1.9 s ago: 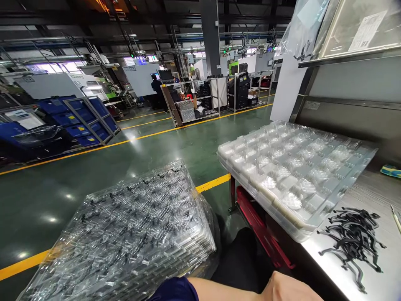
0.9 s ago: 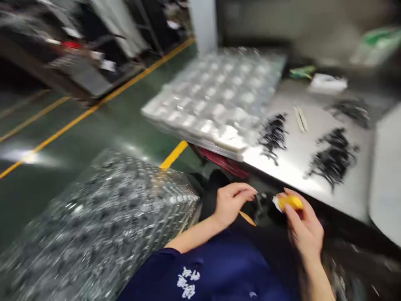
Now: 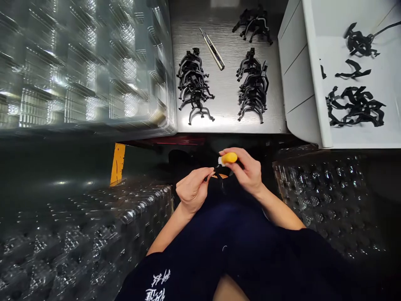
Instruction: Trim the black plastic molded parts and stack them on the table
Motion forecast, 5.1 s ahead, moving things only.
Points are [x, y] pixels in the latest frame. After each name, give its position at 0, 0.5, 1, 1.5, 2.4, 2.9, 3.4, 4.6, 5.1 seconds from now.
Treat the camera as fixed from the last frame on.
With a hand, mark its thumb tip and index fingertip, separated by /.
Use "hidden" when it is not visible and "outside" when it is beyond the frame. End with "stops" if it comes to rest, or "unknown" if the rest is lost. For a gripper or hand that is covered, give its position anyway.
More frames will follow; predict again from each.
yellow-handled tool with white tip: [228, 158] [233, 151] [231, 154] [223, 164] [227, 151] [227, 158] [228, 153] [226, 158] [225, 154]
black curved plastic clip: [218, 173] [223, 173] [224, 171] [225, 180] [225, 170] [222, 175] [223, 173] [219, 175] [224, 171]

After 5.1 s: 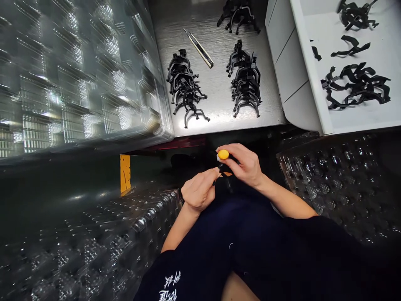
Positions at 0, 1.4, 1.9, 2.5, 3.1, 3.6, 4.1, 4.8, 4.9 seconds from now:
yellow-handled tool with white tip: [223, 155] [231, 151] [225, 166] [227, 160] [230, 153] [235, 154] outside outside outside
black curved plastic clip: [224, 171] [219, 173] [218, 173] [215, 169] [221, 171] [218, 170] hidden hidden hidden
left hand: [210, 176]/[218, 174] [211, 174]/[212, 173] [205, 167]/[205, 166] [205, 163]/[205, 164] [211, 174]/[215, 174] [206, 174]/[212, 173] [198, 157]/[157, 135] [199, 152]/[184, 128] [205, 152]/[191, 127]
right hand: [223, 158]/[218, 153] [228, 154]/[227, 144] [225, 165]/[220, 157] [227, 161]/[222, 152] [228, 156]/[225, 147] [223, 165]/[223, 159] [234, 11]/[240, 15] outside outside

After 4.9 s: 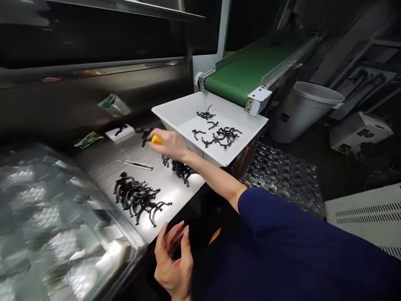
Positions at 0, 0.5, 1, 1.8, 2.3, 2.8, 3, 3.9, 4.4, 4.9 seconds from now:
yellow-handled tool with white tip: [156, 140] hidden hidden [238, 128] [240, 160] [209, 198] [198, 202] [196, 213] [195, 200] [200, 197]
black curved plastic clip: hidden hidden hidden hidden [220, 169] [194, 229] [195, 232] [205, 225] [207, 220] [203, 222]
left hand: [185, 231]/[164, 222] [212, 205]/[195, 197] unknown
right hand: [154, 141]/[152, 137] [261, 138]/[262, 137] unknown

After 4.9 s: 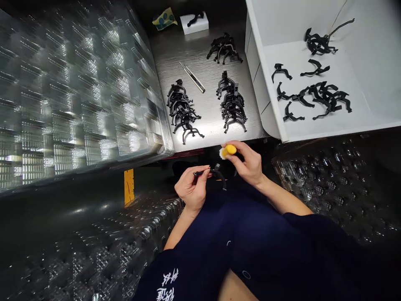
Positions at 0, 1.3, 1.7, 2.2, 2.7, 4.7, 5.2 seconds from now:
yellow-handled tool with white tip: [228, 150] [223, 152] [223, 152] [234, 172] [238, 168] hidden hidden
black curved plastic clip: [216, 171] [223, 173] [224, 175] [220, 173] [215, 167] hidden [192, 174]
left hand: [206, 167]/[208, 168] [212, 174]/[217, 173] [210, 179]/[222, 175] [217, 172]/[218, 160] [214, 172]/[213, 165] unknown
right hand: [225, 159]/[220, 150] [225, 156]/[218, 150] [224, 158]/[218, 153] [219, 178]/[224, 179] [225, 173]/[226, 176] unknown

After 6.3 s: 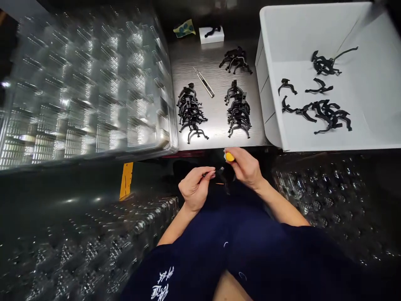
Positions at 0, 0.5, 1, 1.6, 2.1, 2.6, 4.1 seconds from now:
yellow-handled tool with white tip: [229, 156] [223, 160] [230, 155] [225, 169] [229, 163] [231, 158] [227, 157]
black curved plastic clip: [220, 174] [222, 175] [220, 174] [224, 184] [225, 186] [226, 188] [208, 168]
left hand: [211, 171]/[213, 170] [213, 174]/[217, 174] [212, 176]/[215, 175] [211, 181]/[221, 178] [224, 177]/[226, 178] [216, 178]/[224, 177] [205, 159]/[202, 161]
right hand: [227, 164]/[220, 156] [225, 163]/[219, 154] [228, 158]/[225, 149] [226, 165]/[219, 155] unknown

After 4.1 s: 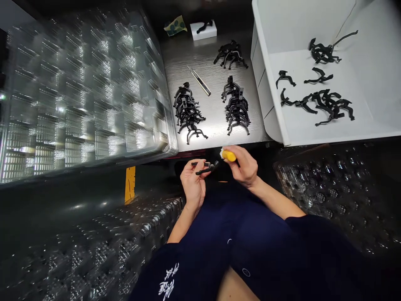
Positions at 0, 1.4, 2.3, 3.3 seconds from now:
yellow-handled tool with white tip: [228, 156] [225, 152] [260, 128] [233, 150]
black curved plastic clip: [209, 168] [223, 174] [219, 170] [213, 168]
left hand: [205, 159]/[203, 161] [212, 175]/[219, 172] [210, 168]/[213, 165] [206, 158]/[204, 160]
right hand: [226, 163]/[224, 153] [224, 160]/[217, 152] [259, 131]/[256, 120] [230, 160]/[227, 149]

